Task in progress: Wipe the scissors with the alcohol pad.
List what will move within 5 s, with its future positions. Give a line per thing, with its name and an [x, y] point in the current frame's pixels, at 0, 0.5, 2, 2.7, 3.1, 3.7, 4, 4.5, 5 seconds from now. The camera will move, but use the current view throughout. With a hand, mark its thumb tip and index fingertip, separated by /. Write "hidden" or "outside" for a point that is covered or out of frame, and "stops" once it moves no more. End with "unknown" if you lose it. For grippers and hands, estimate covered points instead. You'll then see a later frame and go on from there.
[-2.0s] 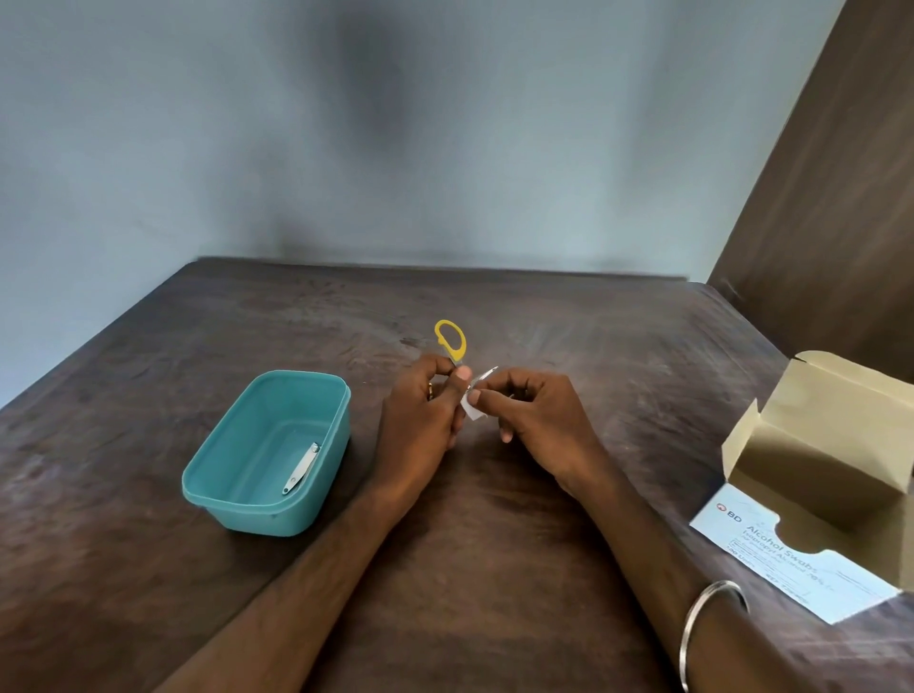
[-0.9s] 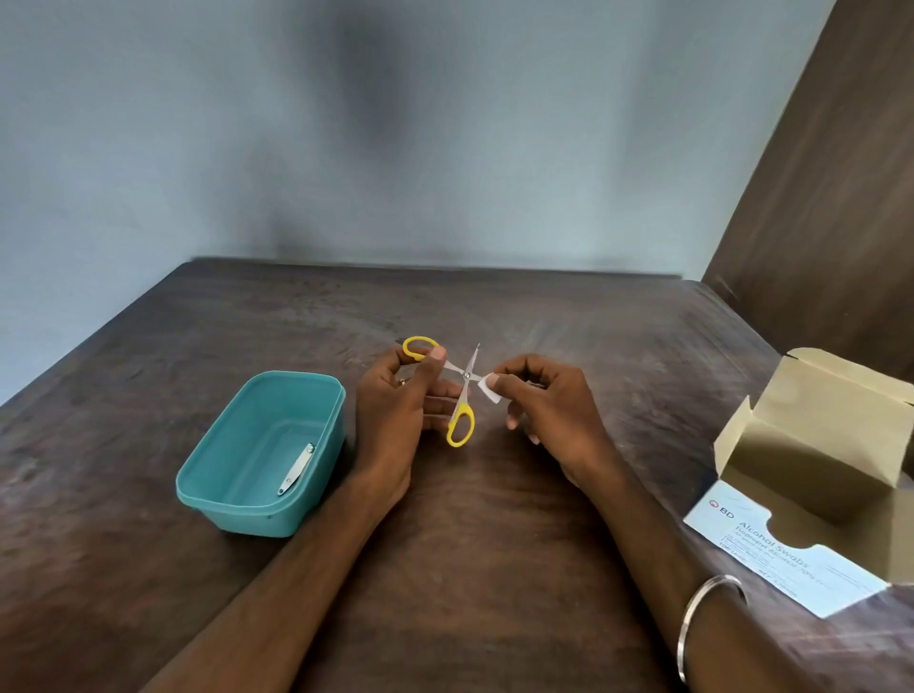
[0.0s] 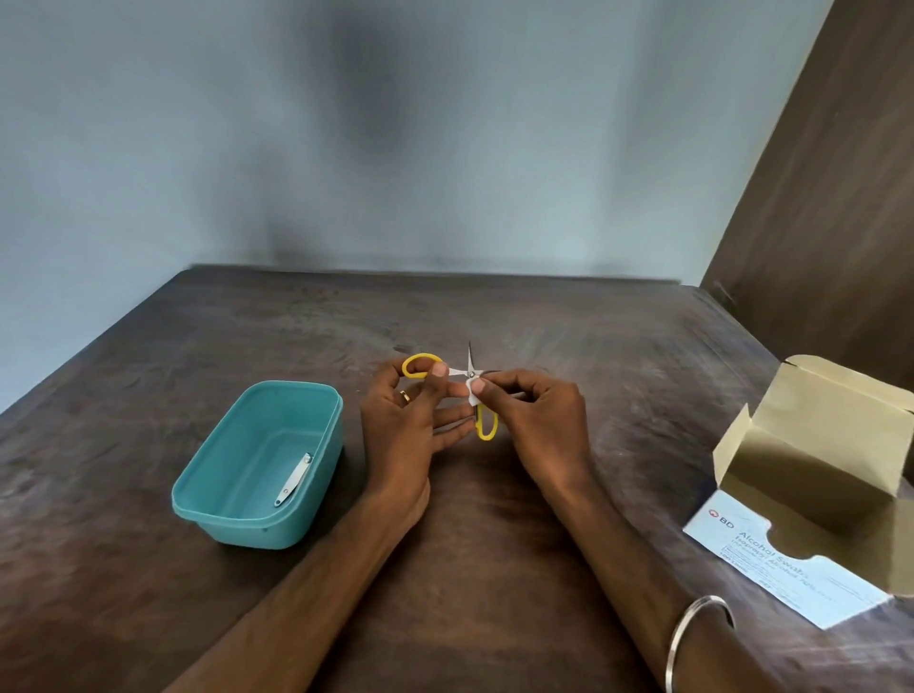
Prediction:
small yellow-handled scissors: [464, 376] [460, 374] [461, 384] [471, 426] [467, 433] [464, 432] [464, 434] [472, 418] [486, 405]
white alcohol pad: [474, 390] [478, 384] [472, 405] [482, 403] [467, 416] [465, 422] [461, 418] [474, 407] [508, 366]
left hand: [444, 363]/[439, 364] [433, 361]/[428, 366] [427, 359]/[435, 369] [454, 359]/[470, 380] [458, 363]/[474, 377] [456, 362]/[471, 387] [457, 364]/[470, 386] [461, 368]/[460, 362] [481, 407]/[477, 355]
right hand: [476, 378]/[474, 377] [485, 372]/[485, 372] [475, 398]/[476, 398] [483, 395]/[484, 396] [466, 408]/[466, 406] [468, 418]/[469, 418] [463, 408]/[463, 412] [474, 400]/[481, 409] [511, 362]/[501, 364]

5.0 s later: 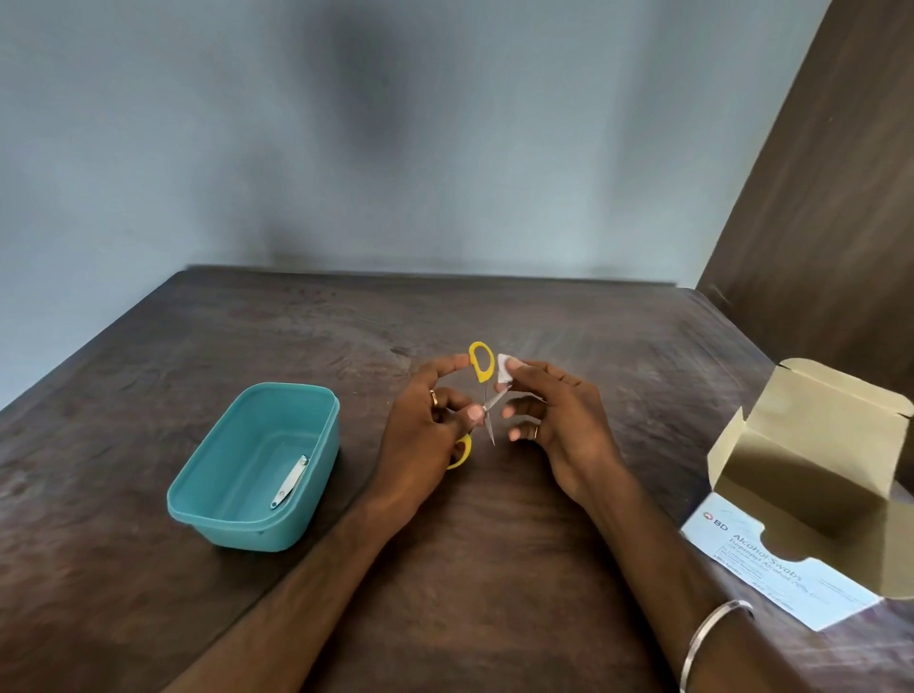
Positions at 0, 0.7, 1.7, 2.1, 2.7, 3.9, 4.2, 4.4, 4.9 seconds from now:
small yellow-handled scissors: [483, 407] [487, 409] [462, 389] [457, 369] [476, 387] [477, 389] [479, 390] [499, 401] [490, 394]
white alcohol pad: [504, 369] [507, 366] [504, 368] [496, 387] [540, 344] [506, 367] [488, 374] [513, 351] [512, 357]
left hand: [478, 410]/[473, 358] [480, 417]/[483, 361] [479, 400]/[479, 354] [457, 357]/[453, 341] [473, 373]/[476, 388] [476, 392]/[489, 395] [478, 387]/[476, 377] [496, 401]/[487, 375] [487, 394]/[485, 374]
right hand: [507, 365]/[497, 367] [510, 364]/[494, 366] [493, 381]/[490, 362] [481, 388]/[487, 402] [544, 341]/[518, 359] [497, 383]/[478, 371] [496, 384]/[482, 368] [515, 365]/[509, 349] [486, 391]/[478, 371]

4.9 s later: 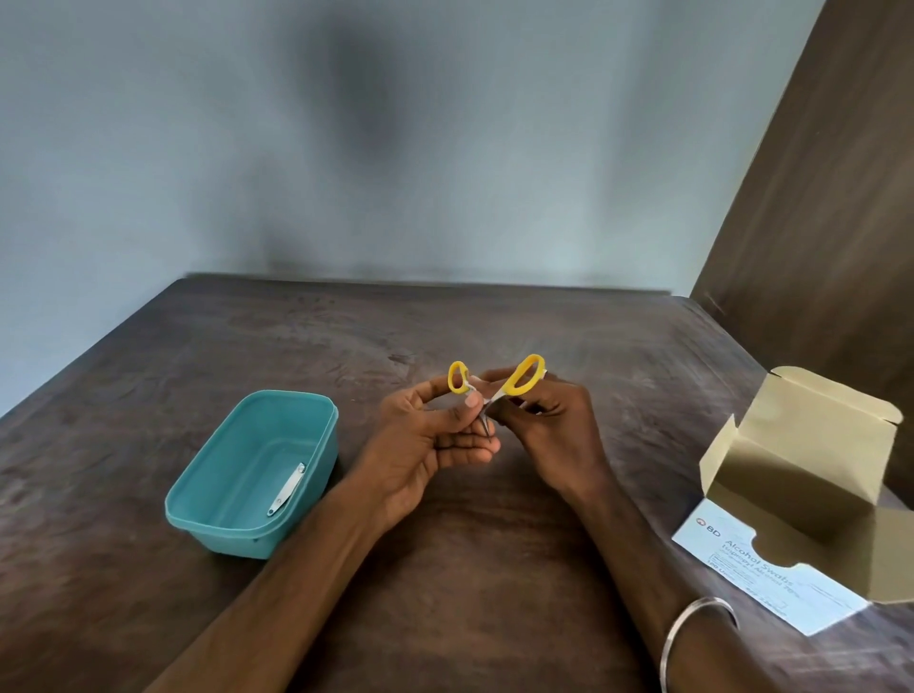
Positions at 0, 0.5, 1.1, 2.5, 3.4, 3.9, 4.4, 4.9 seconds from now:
small yellow-handled scissors: [487, 402] [502, 427] [496, 413] [455, 392] [454, 397] [444, 385] [436, 376] [300, 382]
white alcohol pad: [508, 366] [507, 372] [483, 376] [504, 383] [491, 371] [474, 391] [459, 408] [462, 421]
left hand: [483, 402]/[482, 382] [501, 431]/[496, 374] [496, 417]/[493, 383] [455, 378]/[449, 388] [447, 379]/[445, 378] [435, 370]/[430, 371] [428, 362]/[421, 366] [299, 344]/[301, 353]
right hand: [483, 399]/[474, 379] [504, 385]/[497, 375] [486, 386]/[470, 389] [512, 365]/[488, 396] [499, 376]/[493, 363] [478, 394]/[472, 383] [460, 409]/[455, 396] [458, 421]/[449, 412]

